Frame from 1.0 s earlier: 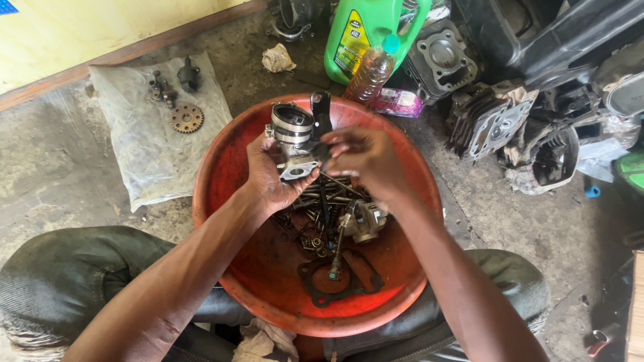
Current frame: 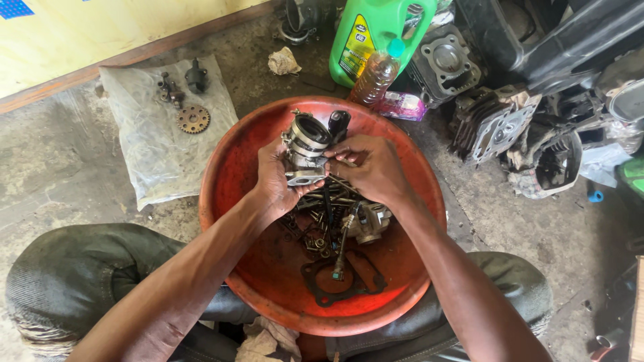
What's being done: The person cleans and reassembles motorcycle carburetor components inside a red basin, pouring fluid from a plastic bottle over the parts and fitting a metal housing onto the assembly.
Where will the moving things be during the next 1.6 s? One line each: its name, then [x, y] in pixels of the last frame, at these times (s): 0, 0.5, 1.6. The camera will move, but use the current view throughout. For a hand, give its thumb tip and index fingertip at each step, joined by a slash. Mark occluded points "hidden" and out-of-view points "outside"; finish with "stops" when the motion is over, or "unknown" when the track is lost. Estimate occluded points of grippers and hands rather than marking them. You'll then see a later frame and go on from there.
left hand: [284, 136]/[317, 144] [282, 132]/[318, 140] [271, 129]/[304, 143]
right hand: [329, 168]/[327, 155] [343, 151]/[344, 147] [328, 158]/[328, 149]

